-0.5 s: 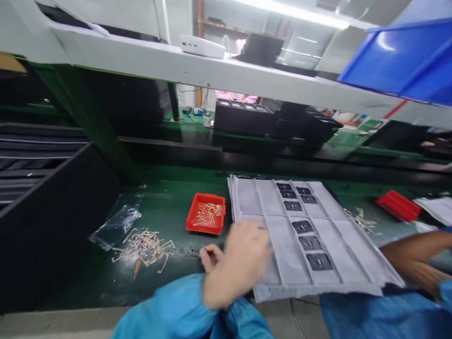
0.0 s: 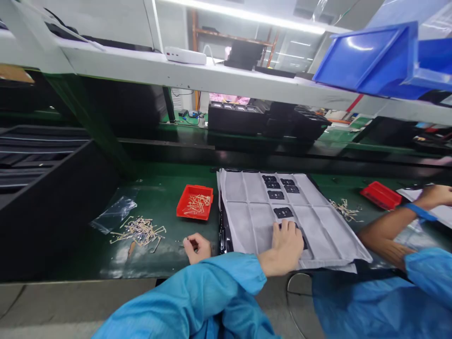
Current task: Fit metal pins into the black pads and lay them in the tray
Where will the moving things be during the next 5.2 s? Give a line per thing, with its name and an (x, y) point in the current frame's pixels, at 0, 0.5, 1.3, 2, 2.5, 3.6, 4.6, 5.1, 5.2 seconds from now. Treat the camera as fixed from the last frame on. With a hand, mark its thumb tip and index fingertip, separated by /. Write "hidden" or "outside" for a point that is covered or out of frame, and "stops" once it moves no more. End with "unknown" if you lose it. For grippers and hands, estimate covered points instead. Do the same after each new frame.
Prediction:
black pad with cutouts: (300, 242) (206, 208) (148, 264) (143, 271) (136, 276) (140, 273) outside outside outside
small metal pin: hidden hidden (173, 256) (168, 264) (163, 268) hidden hidden hidden hidden
left hand: (310, 243)/(306, 233) (202, 217)/(215, 217) (150, 283)/(165, 253) (158, 272)/(167, 256) (150, 278)/(162, 262) (139, 266)/(151, 273) unknown

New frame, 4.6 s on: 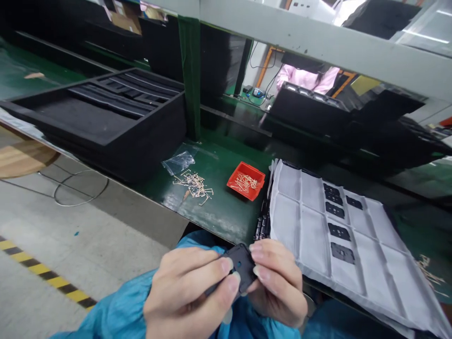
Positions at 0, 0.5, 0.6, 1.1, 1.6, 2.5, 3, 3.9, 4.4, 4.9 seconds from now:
black pad with cutouts: (240, 266) (243, 267) (243, 263) (249, 258) (250, 149) hidden hidden hidden hidden hidden
black pad with cutouts: (343, 253) (343, 253) (343, 253) (343, 253) (343, 253) (343, 253) (343, 253) (343, 253) (338, 237) (266, 205)
small metal pin: hidden hidden hidden hidden hidden (213, 190) (217, 188) (231, 190) hidden hidden

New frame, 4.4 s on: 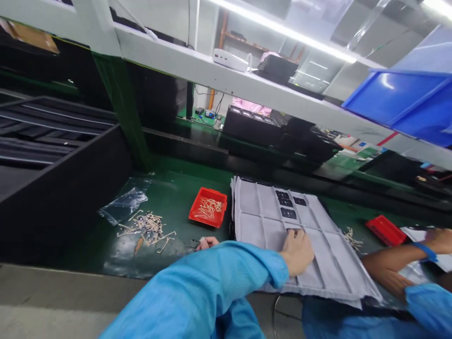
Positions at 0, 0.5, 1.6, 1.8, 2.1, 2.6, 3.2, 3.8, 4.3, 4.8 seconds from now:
black pad with cutouts: (297, 241) (222, 254) (179, 286) (181, 291) (182, 295) (185, 301) (195, 300) (202, 296) (201, 280) (189, 301)
left hand: (317, 255)/(312, 247) (211, 258)/(223, 261) (179, 291)/(180, 274) (182, 296)/(184, 281) (185, 299)/(188, 285) (189, 306)/(193, 288) (183, 295)/(197, 296) (193, 288)/(200, 297) (185, 277)/(191, 287) (178, 296)/(185, 302)

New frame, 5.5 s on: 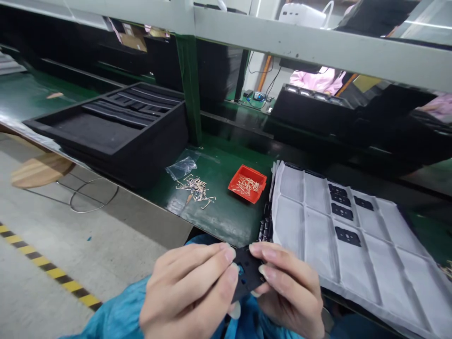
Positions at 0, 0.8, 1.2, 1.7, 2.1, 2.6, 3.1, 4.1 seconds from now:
black pad with cutouts: (245, 271) (230, 282) (223, 272) (222, 218) (242, 175) (253, 150) stops
left hand: (225, 283)/(237, 278) (221, 277)/(231, 286) (220, 258)/(229, 265) (213, 217)/(213, 229) (251, 144)/(246, 142) (207, 199)/(207, 197) (211, 193)/(209, 190) (201, 187)/(203, 191)
right hand: (259, 278)/(262, 272) (259, 285)/(261, 275) (263, 263)/(250, 263) (232, 224)/(231, 227) (207, 225)/(207, 228) (212, 220)/(209, 227) (210, 202)/(210, 203) (209, 206)/(208, 210)

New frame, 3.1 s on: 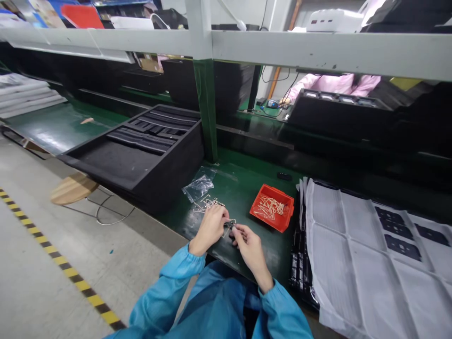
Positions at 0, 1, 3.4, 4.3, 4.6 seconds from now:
black pad with cutouts: (403, 248) (403, 248) (439, 218) (249, 288) (247, 288)
small metal pin: (230, 223) (229, 230) hidden (255, 287) hidden
left hand: (232, 218)/(229, 213) (222, 214)/(223, 216) (429, 233)/(426, 227) (247, 295)/(249, 284) (244, 293)/(247, 282)
right hand: (231, 228)/(231, 227) (233, 238)/(231, 241) unknown

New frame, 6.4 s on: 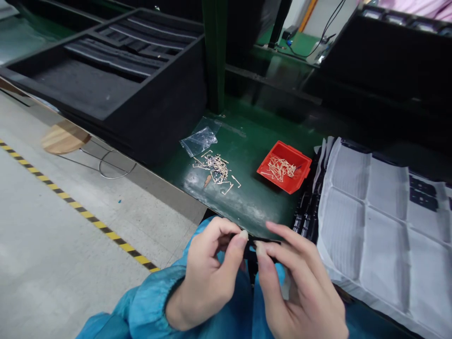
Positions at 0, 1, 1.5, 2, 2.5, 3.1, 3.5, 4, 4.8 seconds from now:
black pad with cutouts: (251, 250) hidden hidden hidden (354, 75) (354, 75) (354, 75) (354, 75) hidden
small metal pin: hidden hidden hidden hidden hidden (241, 176) (251, 203) (251, 209) (249, 209)
left hand: (244, 232)/(245, 243) (255, 255)/(248, 274) outside (257, 308)/(266, 312) (290, 119)/(288, 114) (249, 173)/(243, 176) (260, 204)/(249, 206) (263, 207)/(251, 209) (239, 207)/(258, 205)
right hand: (263, 255)/(260, 247) (284, 268)/(284, 260) outside (299, 303)/(287, 298) (254, 219)/(249, 221) (254, 211)/(248, 217) (255, 211)/(245, 221) (258, 219)/(248, 226) (255, 214)/(247, 215)

